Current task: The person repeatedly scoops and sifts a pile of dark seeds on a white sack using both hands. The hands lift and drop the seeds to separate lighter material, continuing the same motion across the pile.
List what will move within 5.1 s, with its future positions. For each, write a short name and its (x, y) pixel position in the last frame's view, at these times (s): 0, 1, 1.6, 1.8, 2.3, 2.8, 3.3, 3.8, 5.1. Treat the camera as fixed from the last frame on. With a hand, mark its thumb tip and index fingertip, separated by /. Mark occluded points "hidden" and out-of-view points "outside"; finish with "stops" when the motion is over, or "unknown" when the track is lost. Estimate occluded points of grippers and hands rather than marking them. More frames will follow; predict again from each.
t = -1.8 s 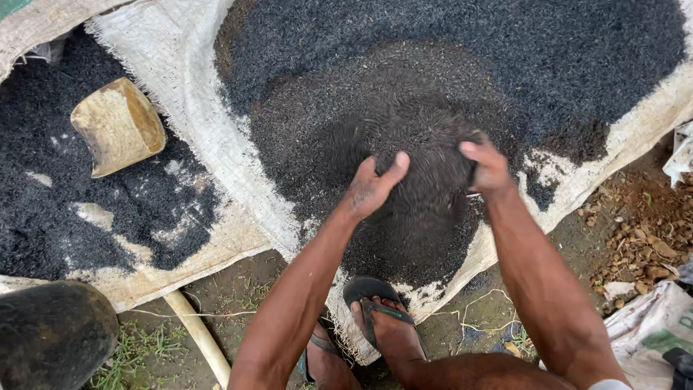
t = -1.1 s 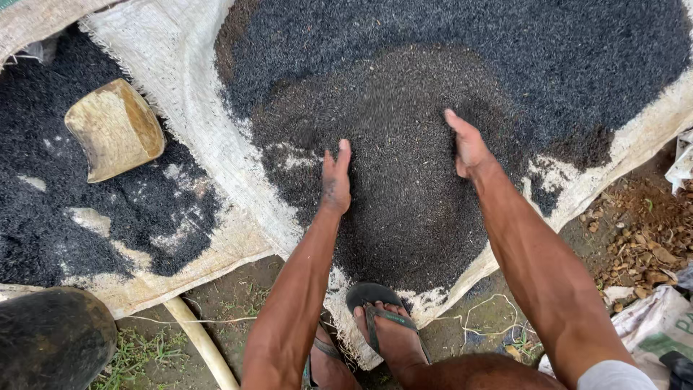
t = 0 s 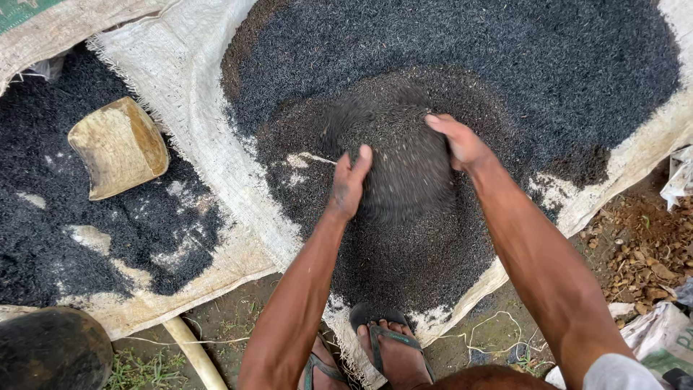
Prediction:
left hand: (366, 150)/(366, 153) (428, 152)/(414, 150) (401, 184)/(390, 143) (352, 222)/(350, 179) (205, 285)/(190, 274) (242, 244)/(233, 239) (191, 229)/(185, 210) (127, 230)/(118, 208) (274, 77)/(255, 66)
right hand: (430, 119)/(413, 127) (469, 148)/(467, 129) (465, 187)/(476, 180) (436, 202)/(445, 176) (391, 241)/(388, 225) (384, 365)/(380, 343) (322, 327)/(325, 313) (423, 258)/(430, 267) (416, 281)/(448, 304)

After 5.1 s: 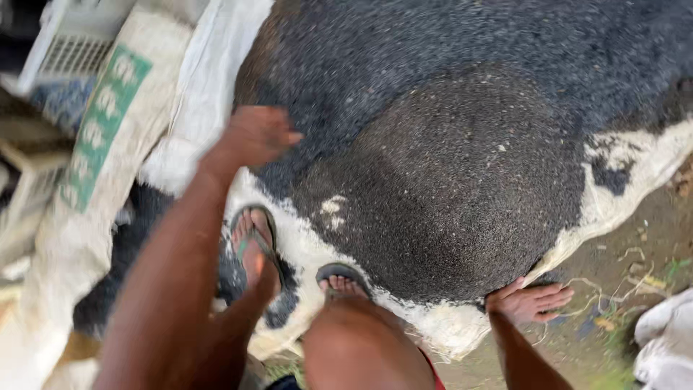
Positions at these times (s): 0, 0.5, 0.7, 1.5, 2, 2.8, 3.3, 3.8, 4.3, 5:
pile of dark seeds: (455, 130) (455, 130) (455, 130) (434, 155) (408, 146) (412, 146) (408, 139) (409, 136) (404, 142) (408, 137)
left hand: (293, 140)/(276, 137) (394, 115)/(401, 107) (397, 136)/(408, 134) (268, 102)/(268, 119) (337, 110)/(344, 135) (343, 132)/(329, 138) (303, 119)/(303, 131) (259, 117)/(261, 128) (264, 157)/(253, 132) (260, 109)/(257, 90)
right hand: (518, 268)/(567, 287) (559, 290)/(604, 294) (504, 217)/(534, 197) (449, 148)/(469, 127) (358, 149)/(371, 117) (363, 166)/(377, 129) (290, 236)/(298, 195) (282, 185)/(292, 159) (293, 267)/(293, 236) (311, 223)/(310, 191)

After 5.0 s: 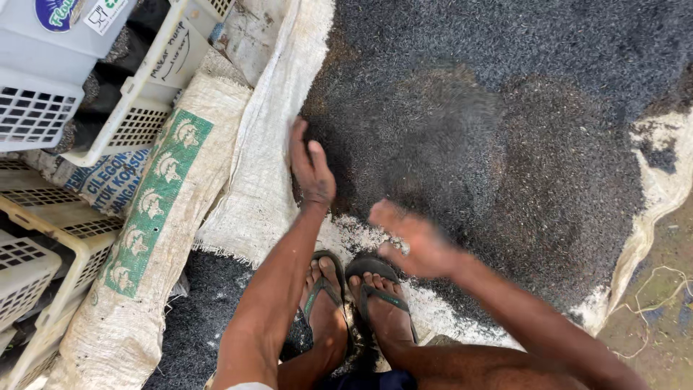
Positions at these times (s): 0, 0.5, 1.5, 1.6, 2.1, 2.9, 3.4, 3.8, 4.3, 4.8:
pile of dark seeds: (466, 146) (457, 145) (475, 139) (470, 138) (470, 141) (469, 132) (469, 131) (470, 129) (475, 124) (479, 132)
left hand: (314, 140)/(303, 120) (299, 139)/(297, 120) (357, 130)/(345, 107) (371, 134)/(358, 114) (402, 124)/(420, 135) (412, 127)/(420, 144) (373, 100)/(354, 92) (395, 95)/(397, 138) (425, 82)/(410, 71) (370, 115)/(354, 98)
right hand: (382, 250)/(372, 216) (338, 201)/(341, 176) (504, 143)/(513, 121) (503, 142)/(498, 122) (478, 153)/(478, 137) (463, 148)/(459, 125) (481, 116)/(476, 121) (463, 135)/(465, 109) (456, 102)/(452, 83) (496, 125)/(495, 105)

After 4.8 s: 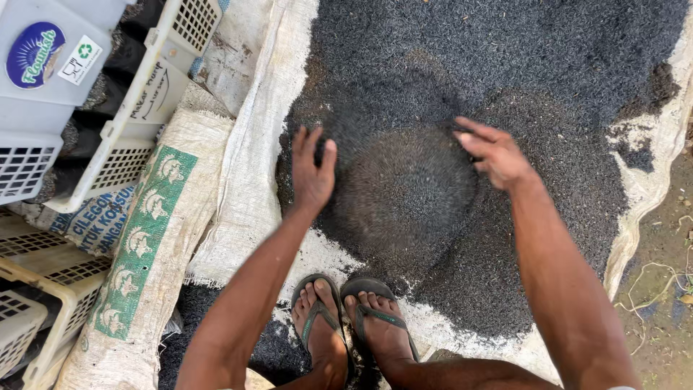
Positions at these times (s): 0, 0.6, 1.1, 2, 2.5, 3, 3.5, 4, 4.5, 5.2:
pile of dark seeds: (444, 146) (425, 142) (444, 139) (445, 130) (452, 129) (452, 126) (443, 131) stops
left hand: (336, 138)/(319, 122) (316, 119)/(302, 113) (377, 113)/(365, 110) (377, 74)/(387, 92) (367, 51)/(348, 39) (347, 77)/(369, 97) (391, 110)/(408, 109) (393, 93)/(365, 74) (348, 133)/(325, 117) (400, 127)/(400, 137)
right hand: (459, 138)/(458, 117) (456, 110)/(452, 110) (431, 113)/(419, 108) (444, 81)/(423, 82) (488, 81)/(477, 86) (520, 93)/(489, 101) (441, 136)/(441, 118) (452, 92)/(443, 77) (489, 124)/(478, 115) (450, 134)/(446, 118)

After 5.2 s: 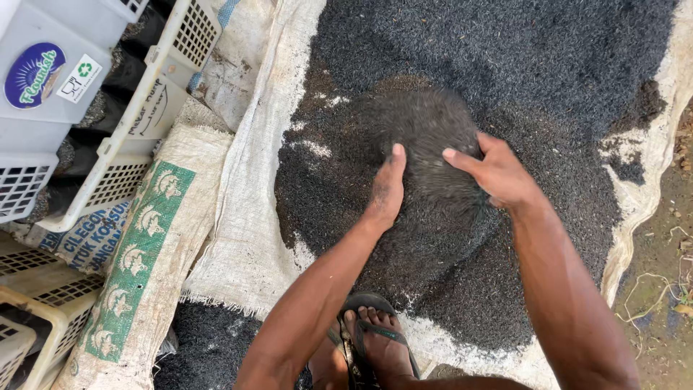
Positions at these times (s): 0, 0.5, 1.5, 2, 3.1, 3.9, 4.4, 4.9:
pile of dark seeds: (444, 152) (441, 156) (441, 161) (439, 168) (427, 164) (429, 162) (438, 169) (439, 176)
left hand: (403, 143)/(401, 152) (411, 165)/(365, 130) (319, 185)/(289, 166) (343, 210)/(332, 196) (346, 168)/(369, 169) (371, 174)/(349, 163) (371, 241)/(348, 222) (384, 218)/(399, 205)
right hand: (452, 151)/(447, 135) (440, 143)/(439, 123) (446, 123)/(450, 96) (470, 151)/(463, 151) (427, 147)/(432, 111) (442, 141)/(431, 126) (464, 168)/(451, 175) (449, 175)/(434, 183)

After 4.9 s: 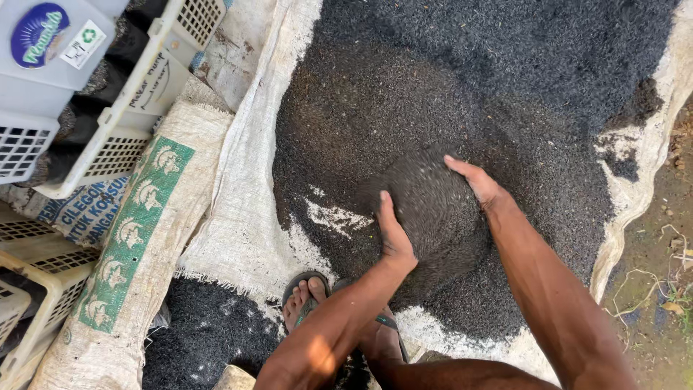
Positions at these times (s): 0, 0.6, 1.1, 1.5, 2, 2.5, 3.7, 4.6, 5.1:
pile of dark seeds: (439, 157) (446, 143) (446, 141) (457, 149) (465, 146) (453, 153) (461, 150) stops
left hand: (382, 194)/(397, 184) (375, 172)/(353, 179) (373, 173)/(353, 163) (369, 184)/(350, 151) (402, 183)/(408, 154) (374, 224)/(381, 206) (336, 277)/(329, 277) (338, 243)/(336, 235) (304, 239)/(286, 211)
right hand: (448, 155)/(432, 164) (399, 134)/(409, 90) (386, 117)/(377, 95) (402, 176)/(376, 164) (424, 327)/(412, 302) (424, 238)/(426, 238) (423, 304)/(407, 287) (371, 253)/(352, 228) (325, 277)/(311, 240)

